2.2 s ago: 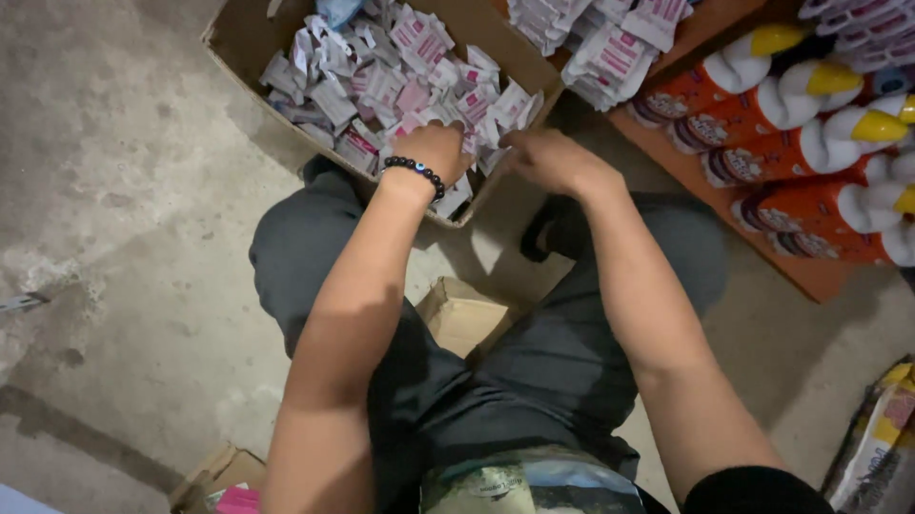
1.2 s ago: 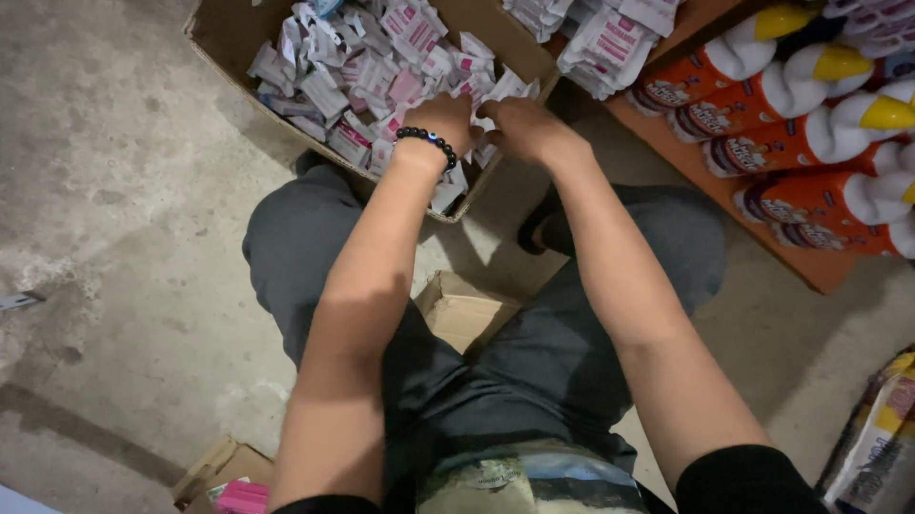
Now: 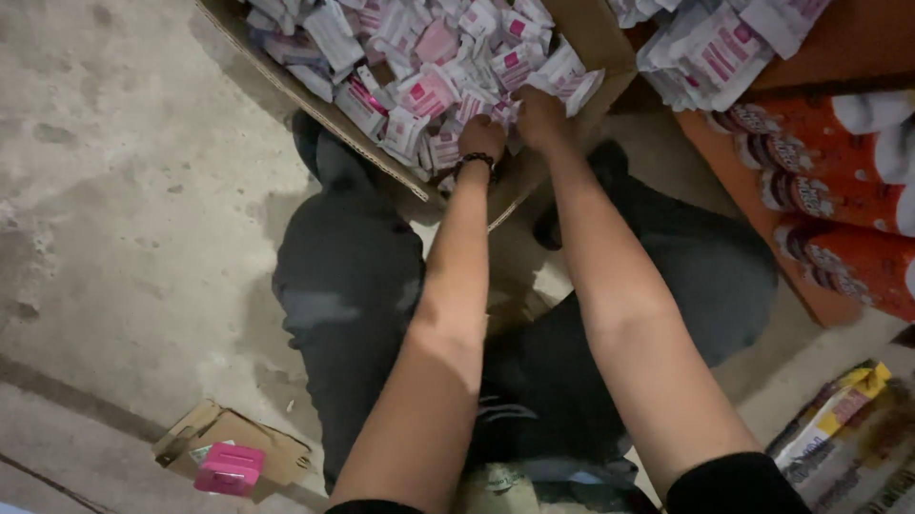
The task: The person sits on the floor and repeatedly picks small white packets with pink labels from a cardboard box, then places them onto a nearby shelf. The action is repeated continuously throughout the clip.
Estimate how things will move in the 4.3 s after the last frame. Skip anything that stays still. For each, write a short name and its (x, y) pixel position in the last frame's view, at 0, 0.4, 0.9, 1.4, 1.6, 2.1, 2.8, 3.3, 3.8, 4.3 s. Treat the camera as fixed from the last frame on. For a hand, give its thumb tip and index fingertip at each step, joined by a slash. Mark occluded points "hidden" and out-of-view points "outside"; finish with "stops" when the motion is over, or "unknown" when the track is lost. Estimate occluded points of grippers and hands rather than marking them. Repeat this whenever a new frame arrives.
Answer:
bunch of white packets with pink labels: hidden (492, 120) (498, 126) (505, 72) (544, 36) (636, 45) (620, 39) (685, 30) (720, 10) outside
left hand: (496, 123)/(489, 119) (489, 133)/(486, 134) (486, 132)/(488, 137) (484, 70)/(488, 86) (523, 20)/(520, 32) (624, 8)/outside (604, 11)/outside (685, 5)/outside outside outside
right hand: (522, 107)/(514, 93) (504, 115)/(503, 102) (498, 121)/(517, 115) (522, 91)/(533, 64) (565, 64)/(572, 40) (696, 30)/(686, 13) (627, 71)/(632, 21) (733, 26)/(731, 14) unknown

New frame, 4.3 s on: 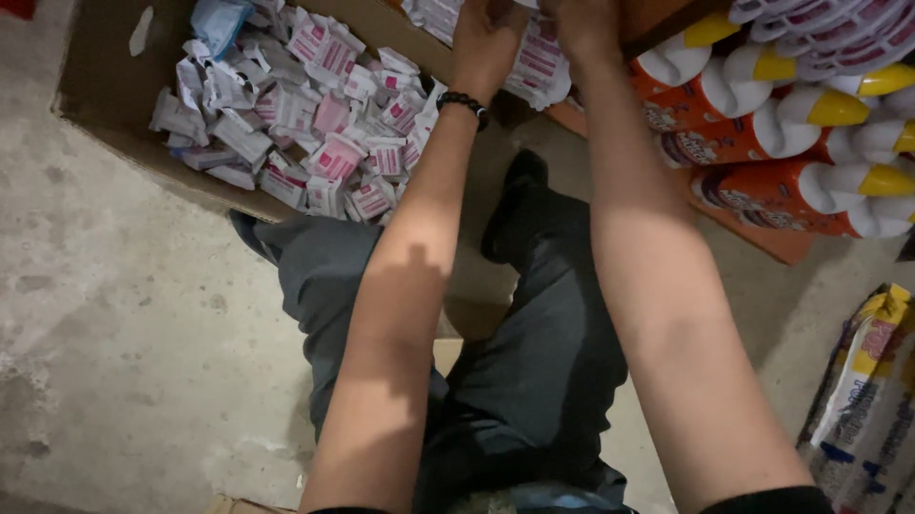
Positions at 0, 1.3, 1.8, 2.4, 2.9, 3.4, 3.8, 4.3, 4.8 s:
bunch of white packets with pink labels: (526, 4) (532, 29) (539, 26) (539, 23) (535, 25) (533, 25) (534, 29) outside hidden
left hand: (518, 5)/outside (542, 38)/(525, 6) (545, 42)/(529, 3) (546, 41)/outside (544, 42)/outside (540, 48)/outside (533, 55)/(527, 7) (519, 36)/outside (426, 120)/(413, 97)
right hand: outside/(545, 1) (548, 11)/(554, 11) (556, 10)/(561, 7) (556, 7)/(557, 6) (557, 8)/(557, 4) (558, 11)/(556, 11) (559, 28)/(551, 26) outside (496, 19)/outside

